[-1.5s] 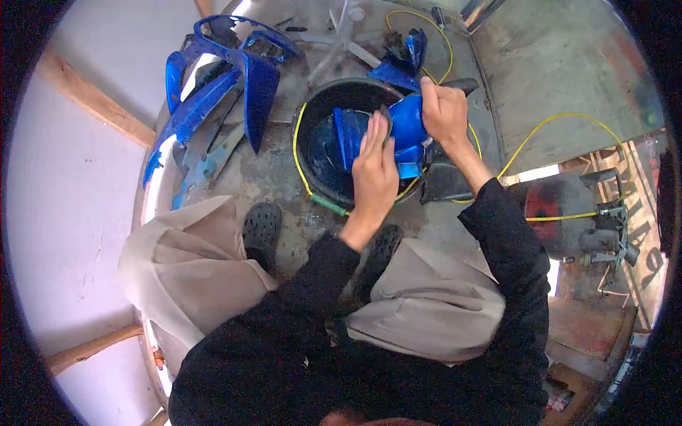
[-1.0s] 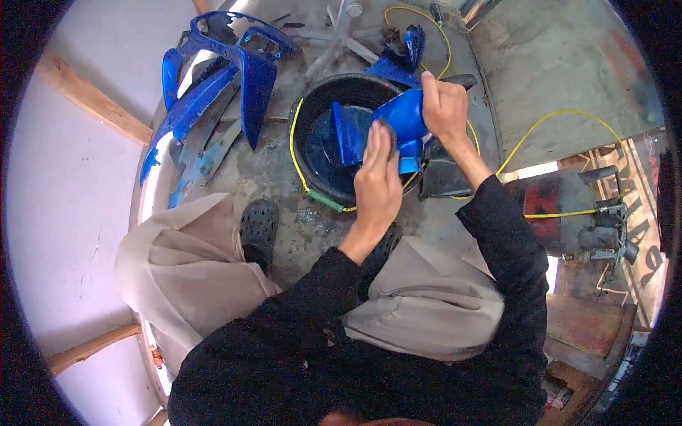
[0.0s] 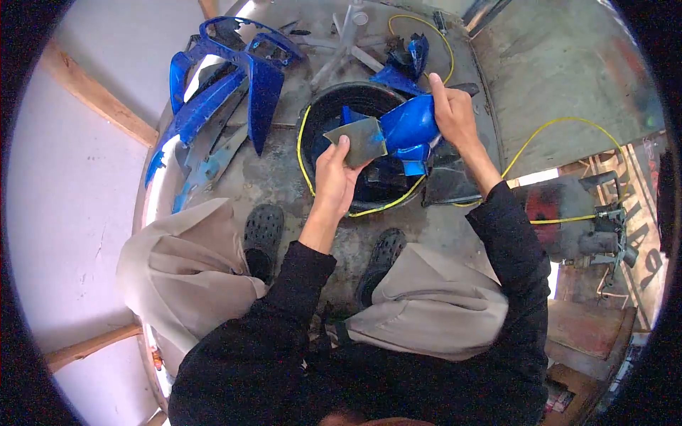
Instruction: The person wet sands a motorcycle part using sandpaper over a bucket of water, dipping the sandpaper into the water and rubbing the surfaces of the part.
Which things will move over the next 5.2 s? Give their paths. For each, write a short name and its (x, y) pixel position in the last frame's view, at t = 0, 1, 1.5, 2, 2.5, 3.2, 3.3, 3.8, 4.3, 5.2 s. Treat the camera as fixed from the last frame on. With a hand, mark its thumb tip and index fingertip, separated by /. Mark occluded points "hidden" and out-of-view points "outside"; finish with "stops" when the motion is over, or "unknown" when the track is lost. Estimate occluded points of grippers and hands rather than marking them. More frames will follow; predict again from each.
blue motorcycle front fender: (401, 130) (383, 155) (379, 175) (364, 170) (368, 126) (371, 100) (377, 100) (385, 119) (383, 123) (332, 94)
grey sandpaper sheet: (357, 141) (341, 128) (398, 112) (397, 101) (353, 48) (343, 75) (351, 83) (376, 61) (377, 57) (280, 58)
left hand: (344, 134)/(360, 130) (341, 130)/(348, 124) (408, 113)/(405, 114) (394, 102)/(389, 95) (337, 52)/(341, 48) (311, 85)/(346, 68) (320, 89)/(357, 73) (361, 82)/(379, 66) (367, 76)/(383, 62) (274, 73)/(289, 50)
right hand: (430, 78)/(437, 105) (426, 137)/(405, 159) (383, 210)/(395, 223) (391, 172)/(406, 159) (395, 107)/(412, 118) (398, 95)/(417, 47) (393, 94)/(398, 52) (401, 97)/(407, 80) (400, 69)/(388, 69) (346, 78)/(351, 64)

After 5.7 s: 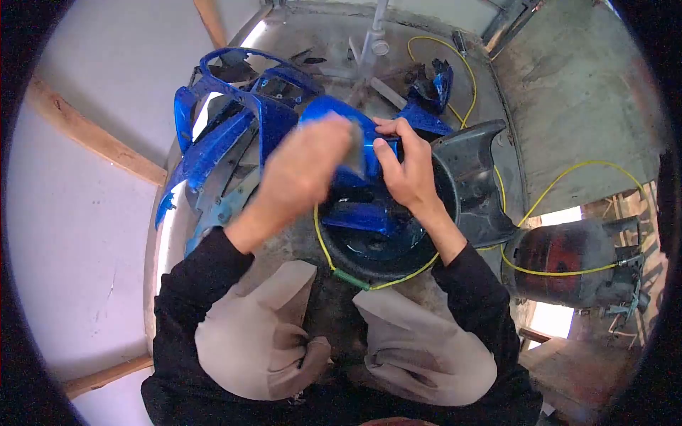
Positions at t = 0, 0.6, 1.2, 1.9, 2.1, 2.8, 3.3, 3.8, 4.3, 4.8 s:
blue motorcycle front fender: (365, 168) (356, 162) (350, 134) (349, 137) (361, 160) (356, 159) (356, 159) (359, 164) stops
grey sandpaper sheet: (351, 149) (331, 132) (357, 180) (360, 182) (342, 153) (335, 123) (331, 125) (352, 137) (361, 137) (362, 138)
left hand: (320, 159)/(336, 130) (315, 147)/(331, 123) (334, 183)/(358, 168) (338, 187)/(365, 166) (319, 158)/(343, 135) (320, 137)/(338, 116) (315, 146)/(337, 119) (331, 155)/(349, 136) (344, 151)/(357, 135) (349, 150)/(364, 135)

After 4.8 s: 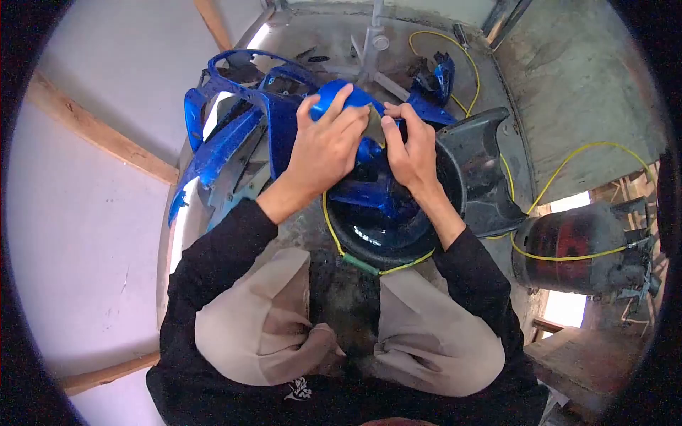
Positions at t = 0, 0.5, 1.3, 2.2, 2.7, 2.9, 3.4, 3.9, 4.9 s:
blue motorcycle front fender: (365, 151) (362, 148) (361, 141) (442, 166) (420, 161) (407, 154) (390, 151) (395, 157) (370, 144)
grey sandpaper sheet: (363, 122) (357, 95) (293, 94) (355, 162) (374, 185) (359, 163) (341, 69) (387, 95) (346, 115)
left hand: (352, 135)/(366, 119) (347, 106)/(352, 92) (285, 89)/(295, 82) (360, 189)/(360, 182) (359, 192)/(368, 192) (348, 157)/(366, 157) (328, 64)/(344, 61) (370, 79)/(396, 79) (336, 141)/(350, 113)
right hand: (385, 118)/(391, 114) (386, 116)/(391, 114) (391, 115)/(394, 114) (482, 143)/(467, 136) (460, 140)/(446, 133) (450, 133)/(436, 129) (426, 122)/(420, 118) (433, 123)/(427, 119) (392, 117)/(397, 114)

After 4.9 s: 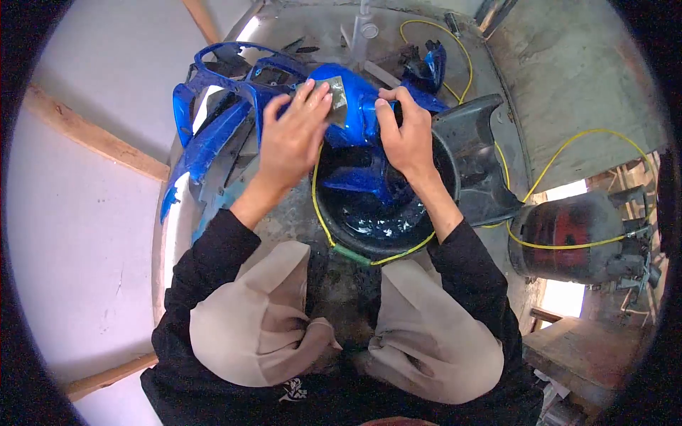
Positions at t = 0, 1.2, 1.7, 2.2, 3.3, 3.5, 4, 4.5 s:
grey sandpaper sheet: (331, 101) (310, 91) (322, 106) (329, 106) (318, 98) (327, 106) (332, 113) (347, 125)
left hand: (321, 128)/(335, 98) (310, 106)/(317, 78) (318, 127)/(330, 96) (322, 126)/(328, 97) (312, 116)/(320, 87) (315, 124)/(326, 96) (320, 127)/(336, 102) (334, 140)/(352, 114)
right hand: (379, 101)/(385, 99) (370, 106)/(375, 103) (368, 107)/(373, 102) (368, 107)/(374, 101) (368, 107)/(375, 100) (367, 107)/(375, 100) (359, 114)/(376, 98) (359, 120)/(378, 98)

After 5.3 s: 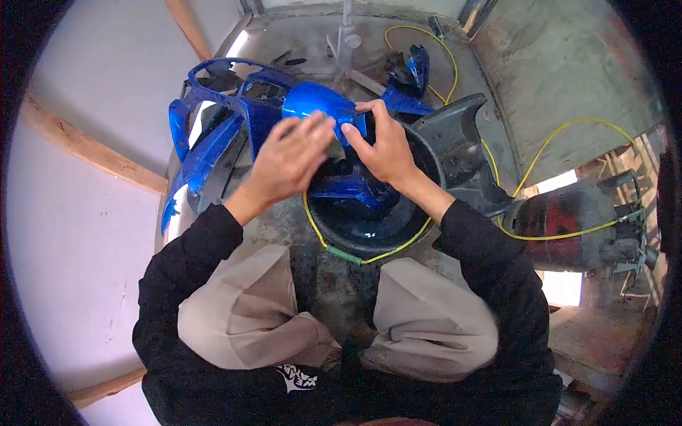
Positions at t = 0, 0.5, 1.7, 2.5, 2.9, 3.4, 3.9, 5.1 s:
blue motorcycle front fender: (338, 136) (334, 137) (332, 137) (328, 168) (323, 170) (333, 169) (330, 166) (336, 165)
grey sandpaper sheet: (331, 145) (321, 124) (319, 99) (312, 134) (309, 121) hidden hidden (313, 117)
left hand: (315, 150)/(330, 127) (308, 137)/(324, 111) (310, 115)/(319, 93) (297, 143)/(310, 131) (291, 142)/(298, 133) (308, 170)/(324, 150) (314, 159)/(318, 143) (312, 127)/(311, 113)
right hand: (343, 128)/(361, 109) (345, 126)/(362, 106) (347, 127)/(363, 107) (339, 150)/(343, 126) (339, 149)/(341, 127) (340, 143)/(344, 120) (331, 141)/(337, 122) (337, 179)/(356, 123)

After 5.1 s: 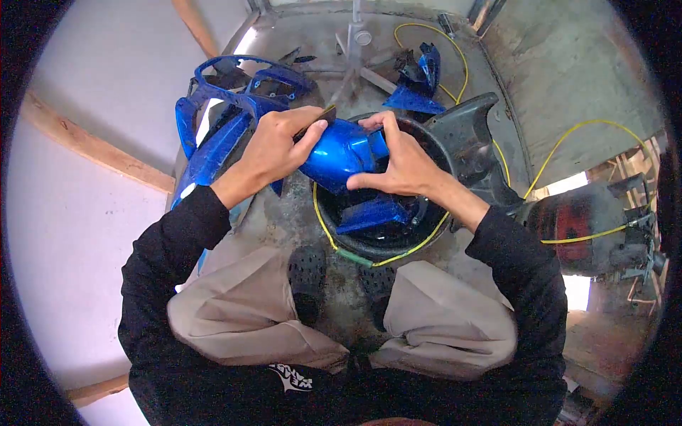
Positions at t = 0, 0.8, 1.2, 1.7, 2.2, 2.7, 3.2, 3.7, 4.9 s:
blue motorcycle front fender: (347, 165) (338, 182) (333, 184) (329, 186) (330, 186) (330, 185) (334, 186) (335, 186) (325, 187)
grey sandpaper sheet: (324, 115) (325, 173) (314, 186) (318, 207) (316, 209) (319, 229) (318, 201) (312, 197) (297, 158)
left hand: (322, 125)/(322, 111) (310, 181)/(322, 158) (299, 197)/(313, 176) (308, 219)/(320, 201) (305, 214)/(316, 196) (310, 242)/(323, 225) (310, 216)/(319, 196) (302, 217)/(316, 202) (293, 172)/(300, 153)
right hand: (349, 180)/(369, 122) (340, 208)/(344, 159) (341, 212)/(342, 163) stops

